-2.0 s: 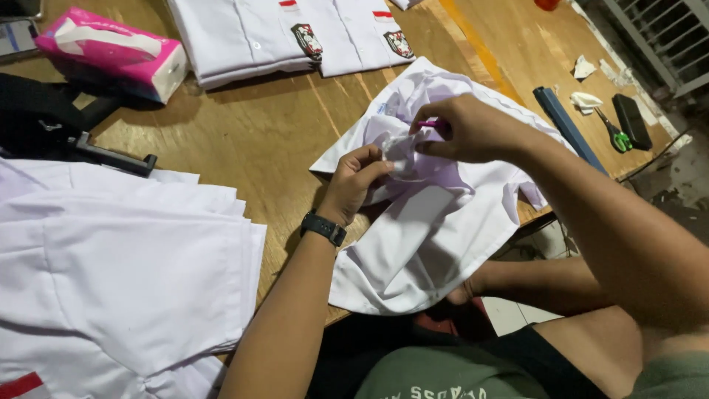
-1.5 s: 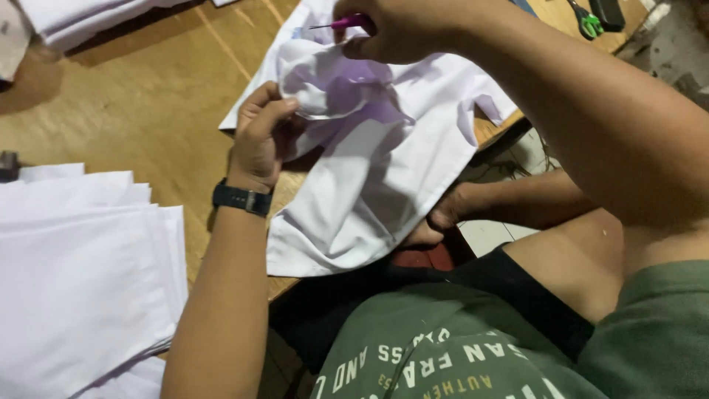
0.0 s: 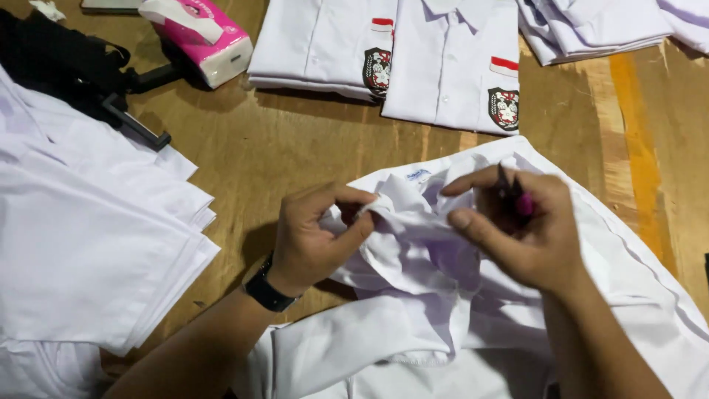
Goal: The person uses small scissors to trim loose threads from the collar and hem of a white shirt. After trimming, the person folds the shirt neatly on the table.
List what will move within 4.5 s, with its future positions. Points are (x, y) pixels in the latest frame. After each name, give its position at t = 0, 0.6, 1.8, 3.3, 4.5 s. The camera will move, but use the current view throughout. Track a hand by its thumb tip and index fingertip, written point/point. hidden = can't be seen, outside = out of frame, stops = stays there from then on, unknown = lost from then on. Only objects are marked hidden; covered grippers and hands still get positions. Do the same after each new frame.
white shirt: (465, 288) (460, 280) (462, 289) (448, 292) (448, 293)
pink and black thread snips: (516, 197) (468, 252) (465, 243) (442, 252) (441, 252)
left hand: (370, 212)/(374, 204) (371, 228)/(372, 223) (389, 251)/(397, 244) (385, 233)/(390, 236) (385, 232)/(389, 236)
right hand: (449, 214)/(449, 199) (394, 245)/(399, 229) (410, 246)/(412, 242) (417, 260)/(402, 239) (415, 257)/(405, 243)

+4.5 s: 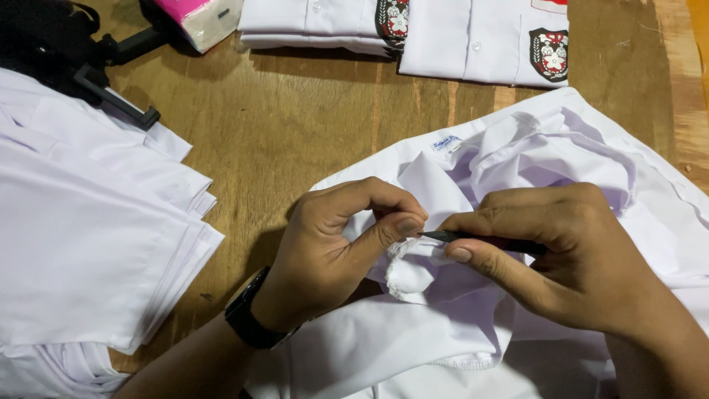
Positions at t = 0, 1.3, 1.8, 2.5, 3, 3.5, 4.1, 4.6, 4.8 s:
white shirt: (498, 294) (546, 283) (541, 298) (519, 287) (503, 286) (503, 283) (503, 284) (498, 278) (487, 275)
pink and black thread snips: (485, 241) hidden (549, 223) (538, 248) (535, 239) (566, 283) (635, 258) (539, 239) (550, 250)
left hand: (414, 219)/(418, 223) (441, 247)/(442, 224) (450, 263)/(421, 261) (455, 253)/(454, 245) (201, 111)/(238, 146) (452, 248)/(425, 279) (442, 252)/(423, 258) (403, 206)/(415, 198) (389, 198)/(407, 173)

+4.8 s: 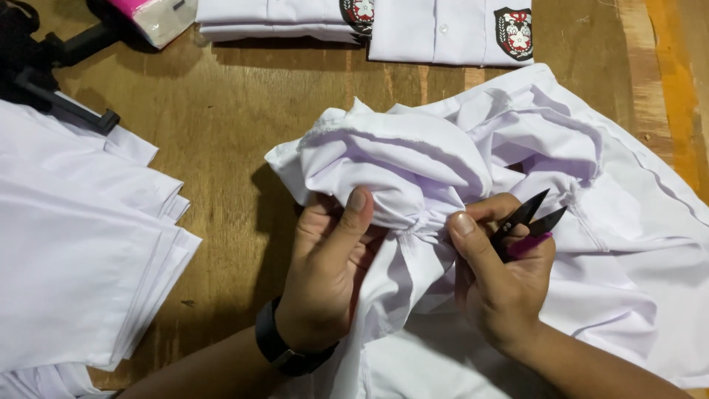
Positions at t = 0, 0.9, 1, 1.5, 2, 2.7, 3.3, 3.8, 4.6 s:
white shirt: (465, 260) (485, 261) (484, 261) (487, 268) (487, 275) (488, 280) (485, 253) (495, 268) (487, 268)
pink and black thread snips: (524, 231) (574, 181) (580, 178) (538, 235) (540, 266) (511, 243) (484, 298) (526, 198) (493, 287)
left hand: (364, 192)/(381, 165) (390, 227)/(386, 193) (380, 228)/(388, 208) (424, 251)/(404, 214) (395, 290)/(414, 280) (402, 236)/(401, 200) (368, 224)/(353, 195) (369, 231)/(407, 201) (375, 242)/(407, 222)
right hand: (461, 218)/(466, 225) (495, 189)/(533, 204) (499, 182)/(534, 178) (492, 222)/(487, 214) (507, 260)/(489, 232) (469, 253)/(476, 245) (466, 313)/(455, 299) (464, 198)/(479, 162) (468, 295)/(455, 242)

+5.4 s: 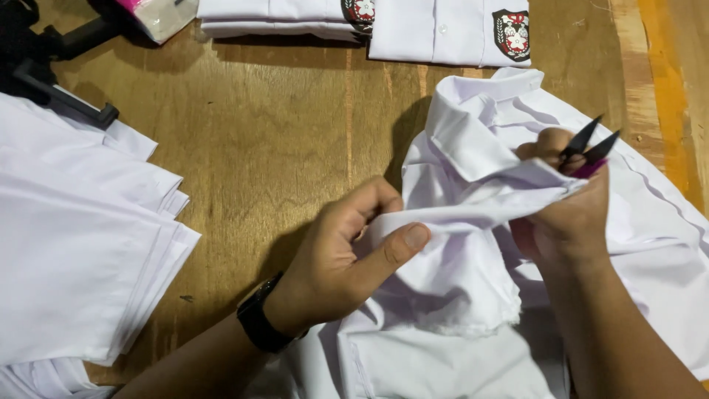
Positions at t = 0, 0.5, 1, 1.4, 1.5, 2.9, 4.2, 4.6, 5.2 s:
white shirt: (493, 255) (495, 253) (497, 253) (494, 254) (497, 255) (480, 267) (482, 266) (480, 257) (475, 254)
pink and black thread snips: (582, 155) (645, 172) (627, 183) (637, 178) (633, 175) (496, 241) (507, 231) (571, 192) (531, 189)
left hand: (417, 235)/(397, 234) (401, 210)/(415, 179) (391, 202)/(418, 192) (366, 260)/(408, 252) (404, 318)/(430, 319) (423, 245)/(423, 250) (428, 265)/(435, 252) (405, 238)/(403, 221) (353, 198)/(360, 195)
right hand: (512, 198)/(551, 179) (559, 140)/(606, 183) (552, 144)/(592, 190) (555, 148)/(603, 183) (559, 140)/(600, 181) (448, 245)/(464, 243) (467, 240)/(468, 231) (522, 209)/(512, 197) (497, 180)/(496, 164)

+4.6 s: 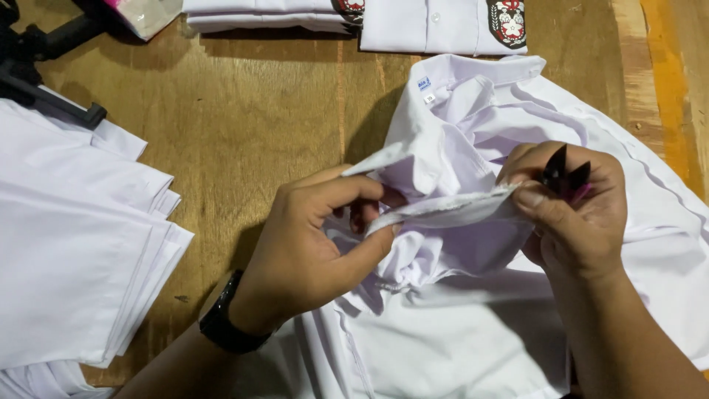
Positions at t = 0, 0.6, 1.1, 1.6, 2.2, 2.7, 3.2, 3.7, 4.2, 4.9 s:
white shirt: (476, 249) (472, 246) (471, 246) (507, 258) (545, 264) (540, 299) (525, 287) (556, 295) (561, 316) (545, 305)
pink and black thread snips: (568, 181) (527, 179) outside (641, 173) outside outside outside outside outside outside
left hand: (398, 232)/(397, 215) (345, 193)/(352, 189) (225, 181)/(213, 186) (555, 179)/(611, 155) (683, 257)/(657, 241) (694, 303)/(668, 292) outside/(690, 195) outside outside outside
right hand: (519, 200)/(509, 188) (492, 170)/(491, 154) (683, 152)/(696, 163) (580, 181)/(591, 174) (663, 242)/(635, 238) (650, 294)/(638, 287) (635, 287)/(640, 280) outside outside outside

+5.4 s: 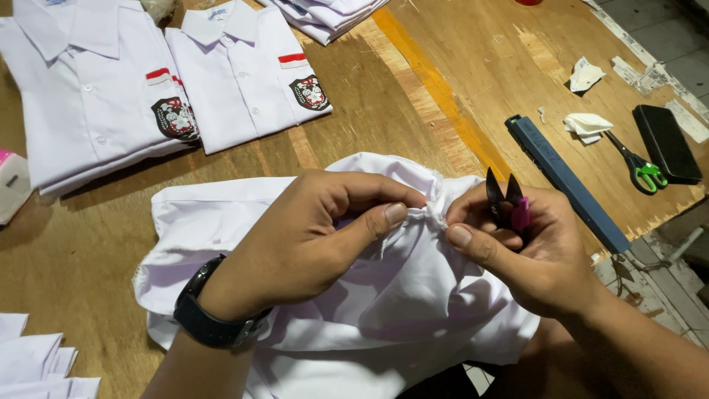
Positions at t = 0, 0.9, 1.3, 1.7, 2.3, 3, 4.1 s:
white shirt: (360, 288) (370, 287) (385, 284) (395, 283) (379, 306) (370, 300) (375, 301)
pink and black thread snips: (508, 208) (504, 202) (535, 160) (556, 164) (526, 218) (527, 194) (554, 209)
left hand: (403, 213)/(427, 210) (413, 234)/(381, 180) (376, 212)/(390, 223) (370, 214)/(379, 229) (431, 210)/(447, 198) (387, 210)/(383, 198) (448, 247)/(454, 226)
right hand: (451, 234)/(445, 230) (452, 231)/(457, 237) (486, 195)/(477, 174) (498, 191)/(502, 180) (457, 204)/(456, 195) (449, 240)/(461, 229) (460, 235)/(463, 220)

